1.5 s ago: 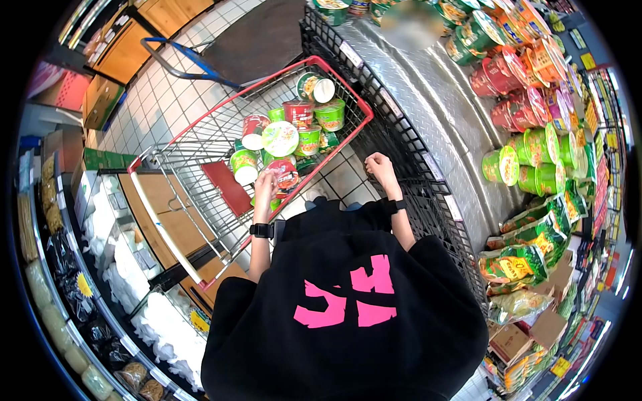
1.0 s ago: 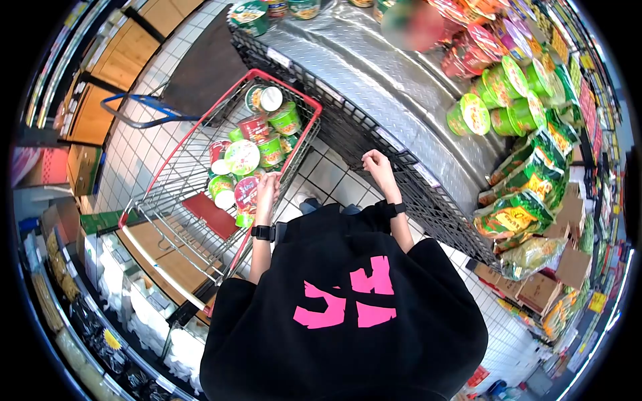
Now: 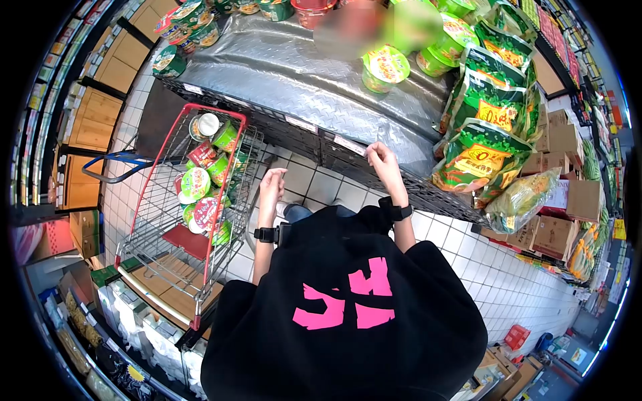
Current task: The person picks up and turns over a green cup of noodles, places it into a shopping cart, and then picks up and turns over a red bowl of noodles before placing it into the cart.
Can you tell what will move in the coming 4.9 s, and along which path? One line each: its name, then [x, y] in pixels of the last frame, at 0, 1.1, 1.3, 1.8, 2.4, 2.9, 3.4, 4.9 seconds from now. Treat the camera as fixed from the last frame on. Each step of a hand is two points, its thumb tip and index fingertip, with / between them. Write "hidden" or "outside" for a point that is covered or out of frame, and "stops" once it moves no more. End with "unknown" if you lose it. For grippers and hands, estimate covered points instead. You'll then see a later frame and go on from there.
green noodle cup: [384, 68] [384, 68] [384, 68] [384, 68] [384, 68] [385, 71] [385, 68] [319, 81]
left hand: [278, 169]/[285, 168] [323, 138]/[329, 141] [325, 117]/[331, 120] [322, 83]/[328, 85] [334, 60]/[339, 63] [351, 60]/[353, 57] [365, 65]/[365, 56] [297, 102]/[289, 82]
right hand: [369, 148]/[368, 151] [417, 157]/[415, 160] [417, 144]/[415, 147] [409, 111]/[407, 109] [406, 88]/[408, 88] [403, 71]/[410, 70] [401, 67]/[410, 63] [332, 99]/[345, 61]

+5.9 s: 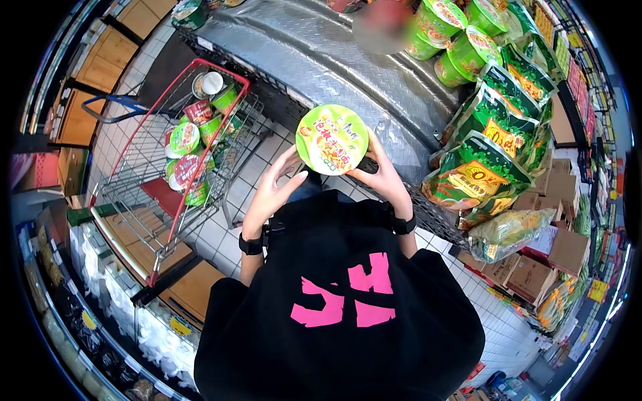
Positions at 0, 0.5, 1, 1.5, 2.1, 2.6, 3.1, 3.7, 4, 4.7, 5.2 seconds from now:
green noodle cup: [332, 139] [299, 166] [244, 164] [187, 175] [160, 191] [163, 192] [149, 183] [148, 176] [153, 174] [173, 182] [170, 184]
left hand: [305, 173]/[298, 143] [280, 207]/[266, 179] [226, 209]/[212, 186] [174, 217]/[162, 200] [150, 228]/[139, 216] [151, 226]/[143, 216] [133, 210]/[129, 205] [131, 193]/[130, 192] [136, 188]/[138, 188] [151, 187]/[157, 191] [161, 179]/[170, 182]
right hand: [348, 169]/[367, 123] [321, 191]/[327, 142] [260, 184]/[255, 136] [193, 188]/[181, 150] [159, 201]/[149, 171] [162, 199]/[150, 171] [143, 172]/[138, 161] [141, 162]/[138, 155] [143, 160]/[141, 154] [170, 164]/[163, 162] [174, 170]/[171, 169]

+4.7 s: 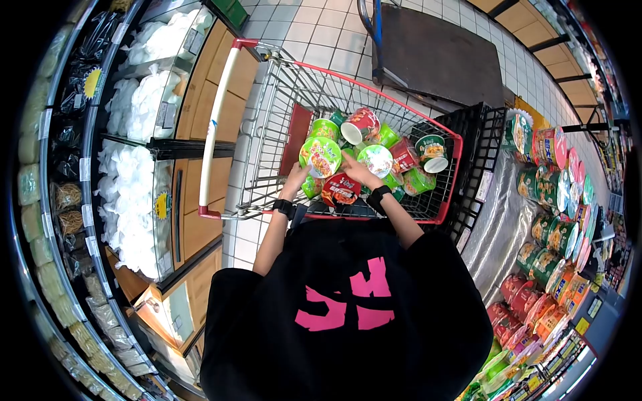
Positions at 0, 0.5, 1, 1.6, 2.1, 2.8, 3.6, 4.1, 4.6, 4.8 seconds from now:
left hand: [313, 162]/[307, 159] [327, 174]/[324, 171] [330, 188]/[323, 180] [330, 206]/[329, 187] [331, 209]/[336, 197] [325, 221]/[328, 211] [316, 228]/[316, 218] [319, 224]/[316, 213] [323, 230]/[328, 222] [345, 259]/[350, 251]
right hand: [344, 167]/[342, 147] [338, 172]/[337, 160] [342, 178]/[340, 167] [345, 184]/[349, 168] [344, 200]/[356, 180] [339, 217]/[343, 212] [330, 234]/[346, 219] [362, 276]/[374, 266] [387, 325]/[396, 319] [393, 338]/[402, 333]

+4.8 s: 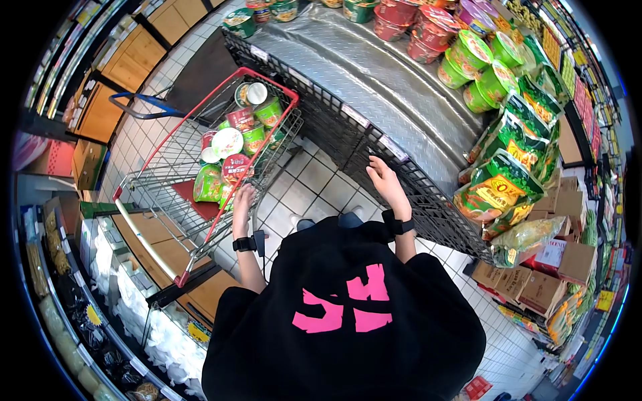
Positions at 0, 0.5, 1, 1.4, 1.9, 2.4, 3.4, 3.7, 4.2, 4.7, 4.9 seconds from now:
left hand: [247, 186]/[251, 182] [312, 166]/[313, 161] [356, 163]/[356, 157] [365, 148]/[365, 142] [398, 98]/[399, 93] [408, 69]/[411, 68] [441, 59]/[442, 57] [448, 58]/[444, 57] stops
right hand: [369, 166]/[372, 154] [423, 168]/[424, 156] [452, 174]/[452, 162] [452, 163]/[453, 152] [451, 136]/[453, 126] [454, 113]/[457, 106] [468, 80]/[469, 85] [474, 74]/[473, 80] unknown

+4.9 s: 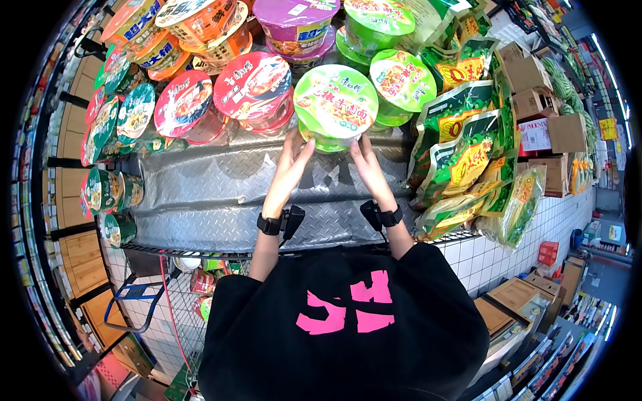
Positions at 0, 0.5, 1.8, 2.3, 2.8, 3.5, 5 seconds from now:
large green noodle bowl: [335, 103] [333, 137] [326, 168] [324, 189] [299, 228] [288, 272] [335, 342]
green noodle cup: [332, 139] [331, 169] hidden hidden [318, 169] stops
left hand: [313, 140]/[304, 125] [308, 166]/[300, 144] [307, 196]/[297, 175] [305, 221]/[296, 193] [267, 254]/[271, 224] [278, 301]/[267, 274] [339, 360]/[317, 342]
right hand: [350, 140]/[360, 123] [352, 166]/[362, 138] [345, 194]/[345, 170] [344, 214]/[349, 180] [327, 247]/[326, 208] [322, 274]/[309, 238] [359, 327]/[334, 304]

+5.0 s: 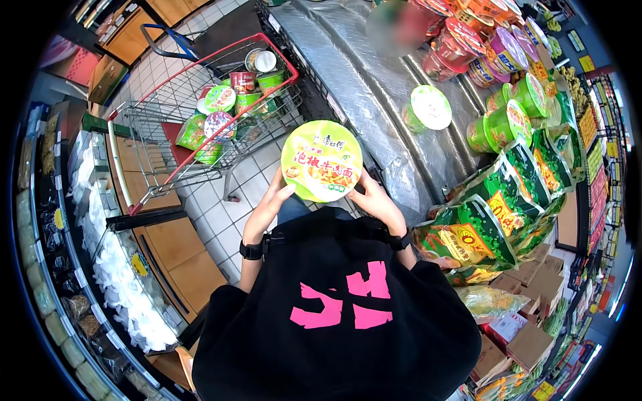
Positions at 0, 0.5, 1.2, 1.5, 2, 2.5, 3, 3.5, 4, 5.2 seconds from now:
large green noodle bowl: [322, 160] [276, 144] [194, 136] [173, 145] [172, 129] [179, 100] [186, 105] [186, 111] [189, 114] [182, 98]
left hand: [291, 184]/[289, 162] [242, 167]/[247, 148] [166, 158]/[169, 147] [153, 167]/[156, 158] [152, 149]/[158, 143] [165, 109]/[167, 111] [176, 108]/[176, 118] [178, 117]/[176, 124] [173, 120]/[185, 128] [187, 131]/[194, 134]
right hand: [341, 189]/[348, 155] [302, 152]/[304, 133] [207, 128]/[214, 122] [177, 133]/[189, 125] [173, 116]/[182, 107] [181, 83]/[193, 82] [189, 90]/[203, 94] [190, 99]/[202, 98] [195, 110]/[201, 113] [199, 124]/[202, 117]

